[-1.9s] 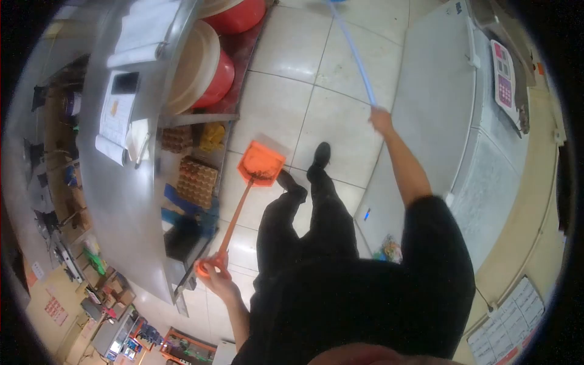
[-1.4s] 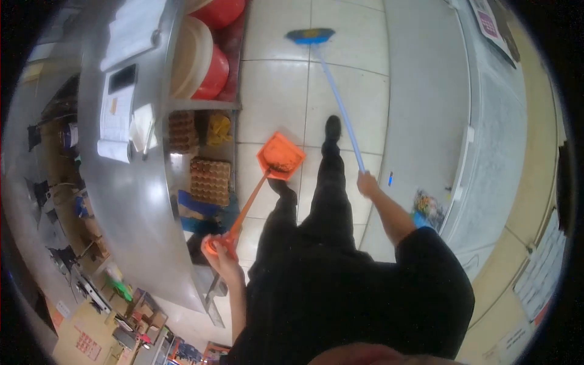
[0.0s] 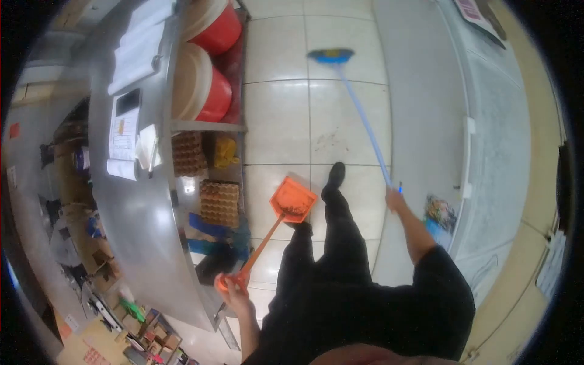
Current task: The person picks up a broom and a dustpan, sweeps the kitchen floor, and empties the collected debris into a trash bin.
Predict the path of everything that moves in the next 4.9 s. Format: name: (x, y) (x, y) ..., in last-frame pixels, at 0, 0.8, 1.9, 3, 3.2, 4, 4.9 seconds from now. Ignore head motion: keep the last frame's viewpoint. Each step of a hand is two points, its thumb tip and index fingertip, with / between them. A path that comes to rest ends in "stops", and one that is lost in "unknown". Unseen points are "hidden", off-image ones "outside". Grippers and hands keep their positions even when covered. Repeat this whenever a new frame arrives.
blue broom: (362, 113) (373, 81) (369, 235) (346, 269) (364, 195) (353, 171) (322, 148)
orange long-handled dustpan: (287, 209) (286, 198) (285, 249) (266, 265) (263, 250) (270, 210) (261, 257)
left hand: (227, 279)/(222, 274) (222, 281)/(215, 275) (223, 284)/(219, 277) (212, 283)/(209, 276) (218, 276)/(215, 269) (230, 258)/(227, 254) (231, 324)/(227, 319)
right hand: (385, 189)/(388, 193) (389, 143)/(390, 152) (370, 317)/(368, 323) (327, 340)/(324, 344) (354, 275)/(352, 281) (377, 260)/(380, 259) (340, 207)/(343, 207)

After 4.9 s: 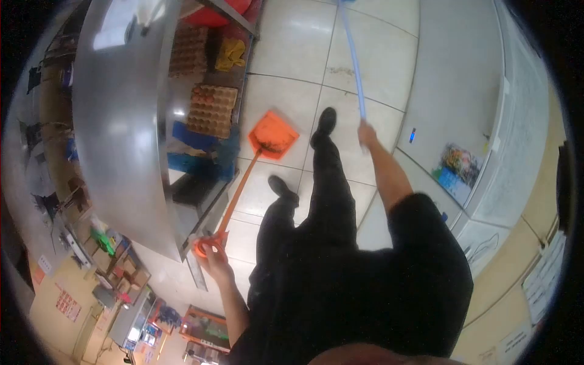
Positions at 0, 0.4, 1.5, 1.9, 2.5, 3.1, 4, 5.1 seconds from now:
blue broom: (353, 53) (328, 207) (305, 206) (278, 199) (281, 253) (320, 280) (352, 181) (282, 225)
orange long-handled dustpan: (265, 145) (237, 237) (251, 274) (256, 276) (243, 310) (249, 304) (260, 282) (223, 301)
left hand: (205, 244)/(200, 237) (204, 280)/(201, 275) (230, 322)/(228, 318) (237, 330)/(234, 326) (234, 332)/(232, 329) (234, 329)/(232, 326) (232, 327)/(230, 323) (207, 330)/(205, 326)
right hand: (361, 122)/(362, 125) (349, 284)/(352, 287) (341, 260)/(348, 259) (319, 243)/(326, 243) (319, 290)/(323, 288) (352, 322)/(358, 325) (343, 223)/(345, 221) (292, 251)/(294, 253)

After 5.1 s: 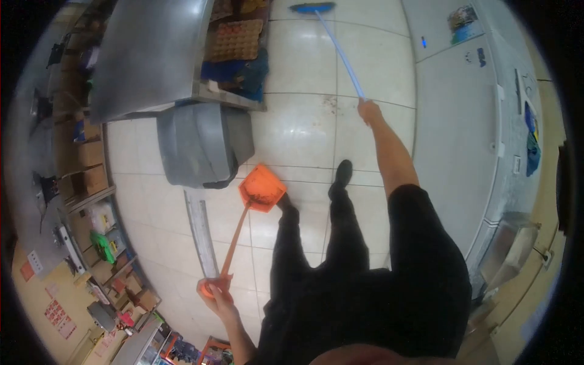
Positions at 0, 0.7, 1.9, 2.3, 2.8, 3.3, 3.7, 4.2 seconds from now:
blue broom: (339, 51) (340, 196) (369, 135) (402, 59) (357, 204) (390, 154) (389, 155) (338, 241)
orange long-handled dustpan: (255, 197) (226, 229) (250, 224) (289, 174) (277, 211) (267, 225) (260, 231) (247, 265)
left hand: (211, 285)/(207, 278) (180, 275)/(180, 269) (191, 279)/(190, 271) (202, 265)/(201, 263) (186, 261)/(184, 253) (182, 276)/(181, 268) (185, 280)/(184, 274) (186, 277)/(186, 270)
right hand: (360, 102)/(362, 118) (364, 283)/(368, 290) (370, 226)/(371, 236) (401, 96)/(401, 105) (341, 295)/(343, 292) (370, 216)/(369, 221) (367, 214)/(364, 218) (305, 302)/(304, 305)

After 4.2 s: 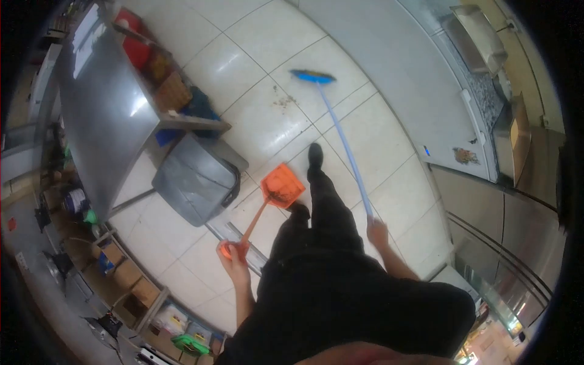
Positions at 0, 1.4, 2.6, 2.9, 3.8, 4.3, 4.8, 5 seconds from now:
blue broom: (345, 142) (340, 146) (386, 147) (364, 139) (412, 167) (428, 128) (351, 175) (330, 202)
orange long-handled dustpan: (275, 193) (275, 204) (374, 216) (383, 239) (376, 228) (347, 188) (305, 176) (306, 178)
left hand: (231, 246)/(228, 240) (237, 261)/(233, 255) (356, 273)/(349, 271) (369, 291)/(364, 289) (358, 260)/(350, 256) (335, 185)/(327, 181) (323, 159)/(311, 150) (330, 161)/(320, 147)
right hand: (368, 216)/(372, 223) (371, 213)/(374, 221) (443, 185)/(447, 186) (398, 170)/(400, 172) (419, 171)/(417, 176) (441, 137)/(440, 136) (357, 173)/(355, 173) (329, 201)/(326, 199)

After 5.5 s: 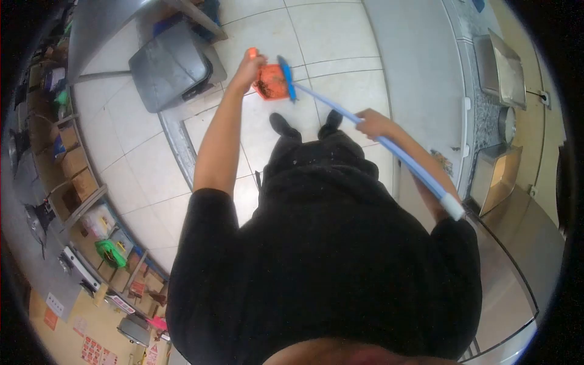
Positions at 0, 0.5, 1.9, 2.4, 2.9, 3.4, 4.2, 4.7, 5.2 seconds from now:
blue broom: (351, 116) (363, 77) (303, 106) (270, 202) (280, 137) (249, 221) (218, 183) (230, 193) (221, 132)
orange long-handled dustpan: (267, 81) (253, 94) (237, 162) (226, 188) (210, 222) (209, 218) (178, 197) (178, 201) (140, 241)
left hand: (263, 62)/(262, 56) (243, 87)/(239, 82) (220, 171)/(216, 169) (209, 180)/(203, 178) (196, 224)/(194, 223) (197, 215)/(194, 214) (168, 184)/(165, 177) (155, 221)/(152, 219) (133, 298)/(133, 298)
right hand: (358, 127)/(357, 123) (360, 87)/(362, 86) (304, 118)/(305, 115) (278, 206)/(278, 199) (281, 148)/(283, 144) (257, 224)/(256, 217) (224, 193)/(223, 190) (246, 197)/(243, 192) (214, 109)/(218, 123)

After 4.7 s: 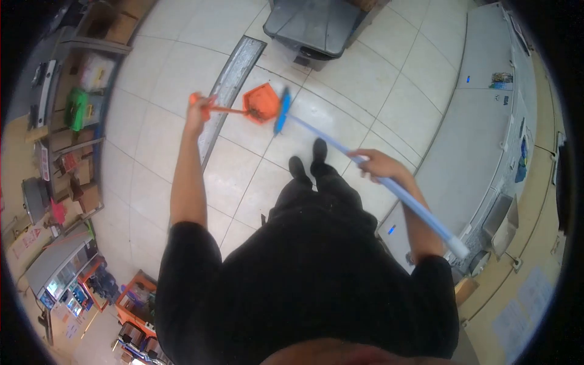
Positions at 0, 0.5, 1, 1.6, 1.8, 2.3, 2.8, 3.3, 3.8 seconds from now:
blue broom: (342, 149) (383, 105) (386, 92) (369, 78) (369, 81) (380, 101) (381, 100) (373, 94) (372, 96)
orange long-handled dustpan: (253, 108) (211, 88) (159, 48) outside outside outside outside outside outside
left hand: (206, 100)/(203, 95) (103, 144)/(100, 145) (49, 101)/(52, 94) unknown
right hand: (361, 164)/(353, 158) (396, 90)/(390, 99) (407, 82)/(395, 85) (402, 74)/(389, 74) (400, 77)/(387, 77) (405, 95)/(392, 98) (409, 96)/(396, 98) (405, 91)/(391, 92) (400, 89)/(385, 91)

